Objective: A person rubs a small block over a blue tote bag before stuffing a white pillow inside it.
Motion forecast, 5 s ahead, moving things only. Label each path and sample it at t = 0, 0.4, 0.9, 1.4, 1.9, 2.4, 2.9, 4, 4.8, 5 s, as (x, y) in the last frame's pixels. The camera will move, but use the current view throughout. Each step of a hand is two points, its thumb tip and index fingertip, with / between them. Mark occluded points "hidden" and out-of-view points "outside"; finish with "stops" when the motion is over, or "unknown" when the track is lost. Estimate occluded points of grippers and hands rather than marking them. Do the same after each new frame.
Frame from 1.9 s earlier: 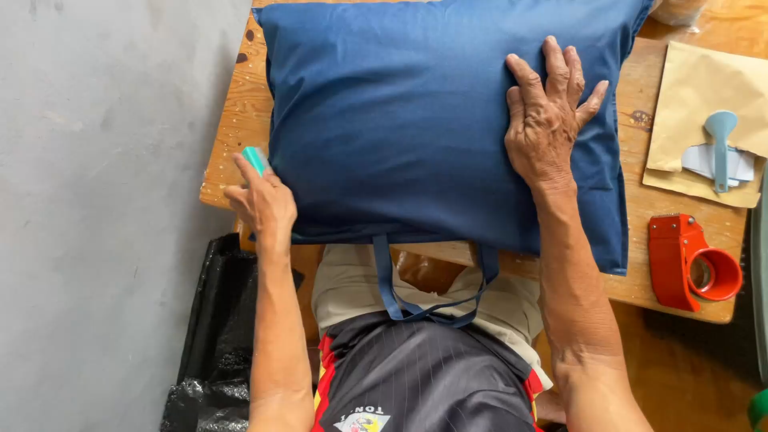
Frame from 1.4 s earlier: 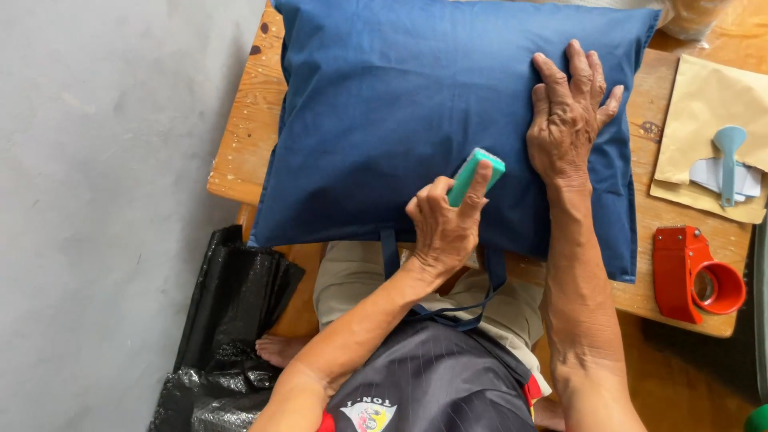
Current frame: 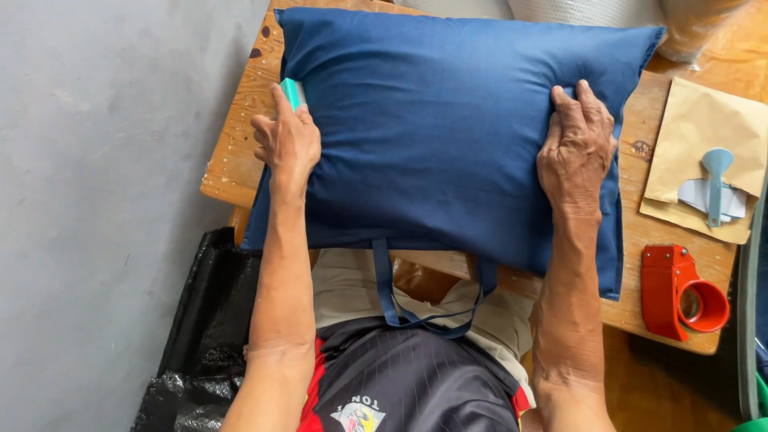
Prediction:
blue tote bag: (446, 138) (455, 141) (449, 144) (459, 144) (450, 143) (458, 148) (449, 146) (459, 152) stops
teal block brush: (292, 96) (253, 110) (506, 85) (287, 73) (562, 66) (294, 37) (501, 25) (274, 11) outside (294, 20)
left hand: (297, 108)/(270, 86) (255, 121)/(231, 103) (513, 117)/(512, 59) (286, 81)/(272, 66) (544, 98)/(568, 43) (294, 49)/(274, 31) (493, 57)/(497, 12) (326, 9)/outside (387, 24)/outside (286, 29)/(285, 24)
right hand: (558, 115)/(554, 90) (565, 120)/(573, 88) (561, 127)/(572, 94) (555, 127)/(565, 93) (564, 134)/(573, 99) (556, 131)/(567, 98) stops

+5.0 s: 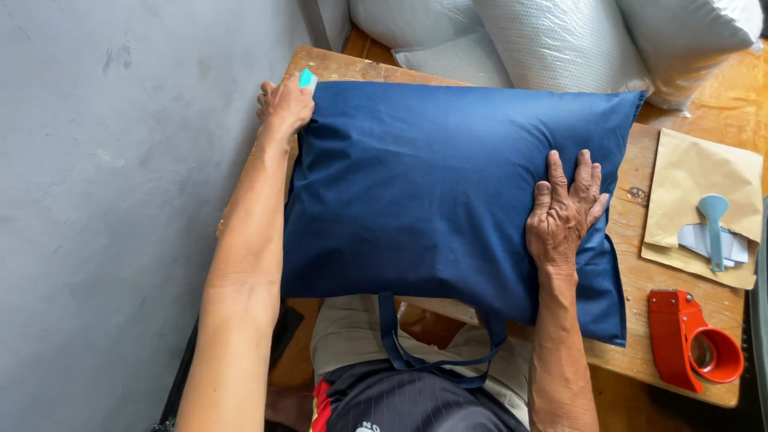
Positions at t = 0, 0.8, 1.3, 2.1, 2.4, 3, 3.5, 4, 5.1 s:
blue tote bag: (456, 199) (453, 197) (453, 195) (451, 194) (452, 188) (450, 193) (446, 189) (448, 190) (455, 174)
teal block brush: (306, 82) (284, 70) (314, 103) (297, 164) (280, 231) (288, 214) (250, 290) (279, 260) (333, 192)
left hand: (298, 90)/(298, 85) (287, 78)/(268, 67) (319, 111)/(303, 99) (300, 171)/(285, 153) (276, 234)/(281, 214) (295, 224)/(269, 204) (263, 304)/(232, 286) (291, 269)/(262, 253) (344, 200)/(311, 180)
right hand: (543, 182)/(552, 153) (547, 181)/(555, 151) (542, 175)/(554, 146) (542, 182)/(554, 152) (545, 183)/(557, 153) (543, 186)/(554, 155) (546, 183)/(557, 153) (547, 183)/(557, 154) (487, 226)/(554, 183)

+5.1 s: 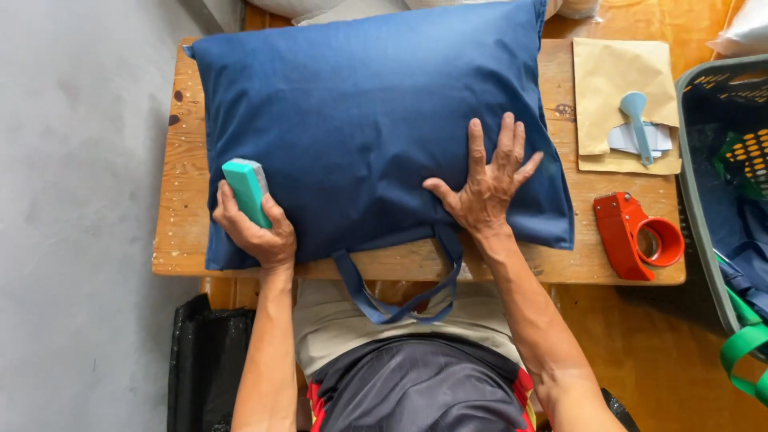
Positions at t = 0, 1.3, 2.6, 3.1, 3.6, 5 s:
teal block brush: (247, 192) (570, 126) (571, 135) stops
light blue handled brush: (636, 121) (636, 121) (349, 257) (357, 261) (357, 287) (353, 285)
left hand: (268, 196)/(224, 185) (336, 262)/(324, 259) (349, 278)/(339, 250) (346, 296)/(341, 249) (330, 263)/(332, 235) (319, 255)/(333, 243)
right hand: (421, 183)/(474, 122) (562, 135)/(586, 127) (359, 262)/(336, 255) (368, 269)/(346, 256) (369, 297)/(347, 284) (359, 299)/(349, 275)

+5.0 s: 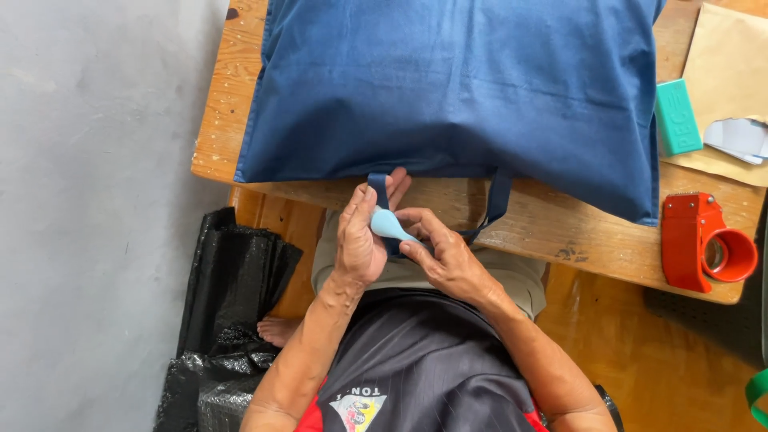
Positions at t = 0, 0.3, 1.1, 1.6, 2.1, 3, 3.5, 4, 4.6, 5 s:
blue tote bag: (456, 78) (454, 81) (452, 79) (453, 83) (461, 80) (465, 94) (459, 73) (454, 71) (453, 74) (458, 76)
light blue handled brush: (395, 229) (400, 223) (422, 238) (431, 242) (521, 214) (449, 284) (493, 190) (433, 102) (478, 218) (467, 222)
left hand: (373, 188)/(389, 180) (371, 201)/(385, 185) (356, 194)/(364, 191) (398, 216)/(390, 209) (427, 218)/(418, 216) (417, 284)/(403, 264) (411, 276)/(406, 255) (417, 259)/(415, 244) (449, 217)/(441, 207) (440, 216)/(440, 203)
right hand: (403, 243)/(397, 216) (405, 236)/(398, 207) (430, 251)/(421, 229) (440, 250)/(440, 221) (470, 222)/(491, 243) (459, 290)/(443, 266) (483, 181)/(493, 153) (421, 147)/(434, 73) (470, 224)/(486, 238) (479, 228)/(481, 219)

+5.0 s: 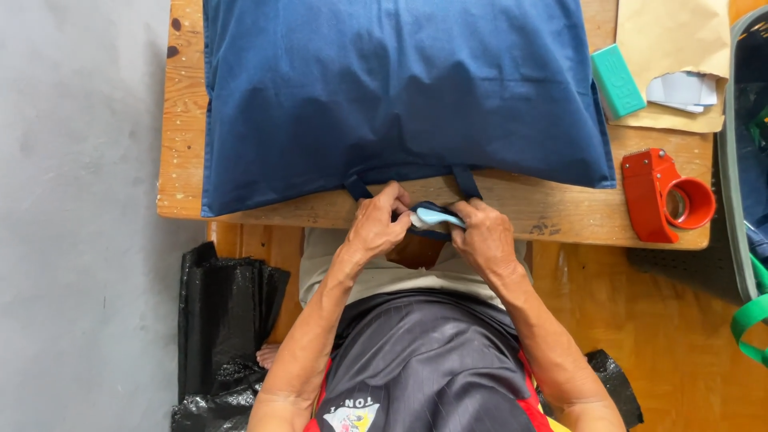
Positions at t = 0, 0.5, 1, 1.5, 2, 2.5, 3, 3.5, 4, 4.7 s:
light blue handled brush: (437, 217) (451, 198) (432, 215) (481, 188) (468, 188) (475, 173) (439, 198) (437, 197) (455, 188) (449, 196)
left hand: (410, 216)/(408, 204) (419, 217)/(414, 205) (413, 223)/(406, 198) (415, 219)/(414, 205) (424, 217)/(421, 216) (412, 215)/(401, 215) (409, 214)/(403, 214) (408, 215)/(403, 215) (410, 217)/(401, 217) (414, 216)/(412, 217)
right hand: (451, 220)/(451, 212) (463, 214)/(459, 186) (442, 228)/(430, 216) (457, 206)/(480, 186) (464, 203)/(476, 191) (454, 193)/(482, 171) (447, 216)/(435, 209) (449, 212)/(436, 206) (473, 203)/(463, 197) (457, 212)/(448, 204)

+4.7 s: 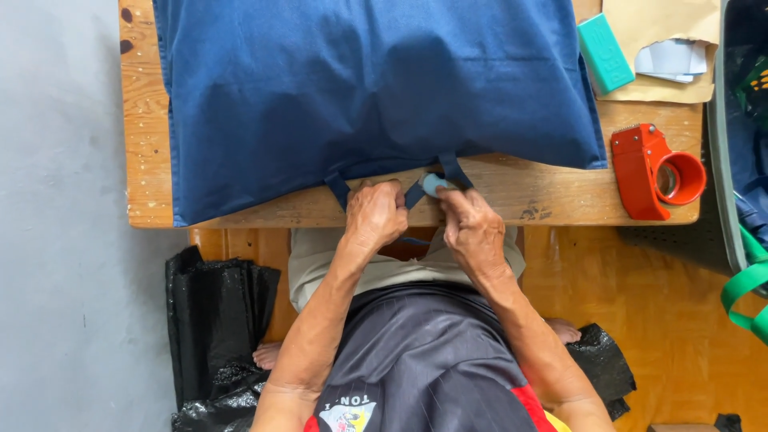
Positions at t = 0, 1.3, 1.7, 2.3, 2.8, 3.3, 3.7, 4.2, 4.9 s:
blue tote bag: (378, 70) (372, 67) (374, 66) (374, 63) (368, 60) (369, 34) (361, 35) stops
light blue handled brush: (437, 187) (445, 154) (437, 154) (431, 174) (524, 87) (505, 76) (416, 61) (428, 84) (445, 102)
left hand: (403, 209)/(400, 210) (401, 221)/(397, 219) (399, 219)/(396, 219) (399, 223)/(394, 222) (397, 230)/(391, 186) outside outside outside outside
right hand: (447, 203)/(437, 196) (465, 170)/(445, 161) (450, 166)/(437, 160) (440, 188)/(430, 175) (525, 106)/(538, 70) (517, 102)/(519, 63) (455, 82)/(420, 42) (459, 111)/(434, 68) (480, 125)/(454, 87)

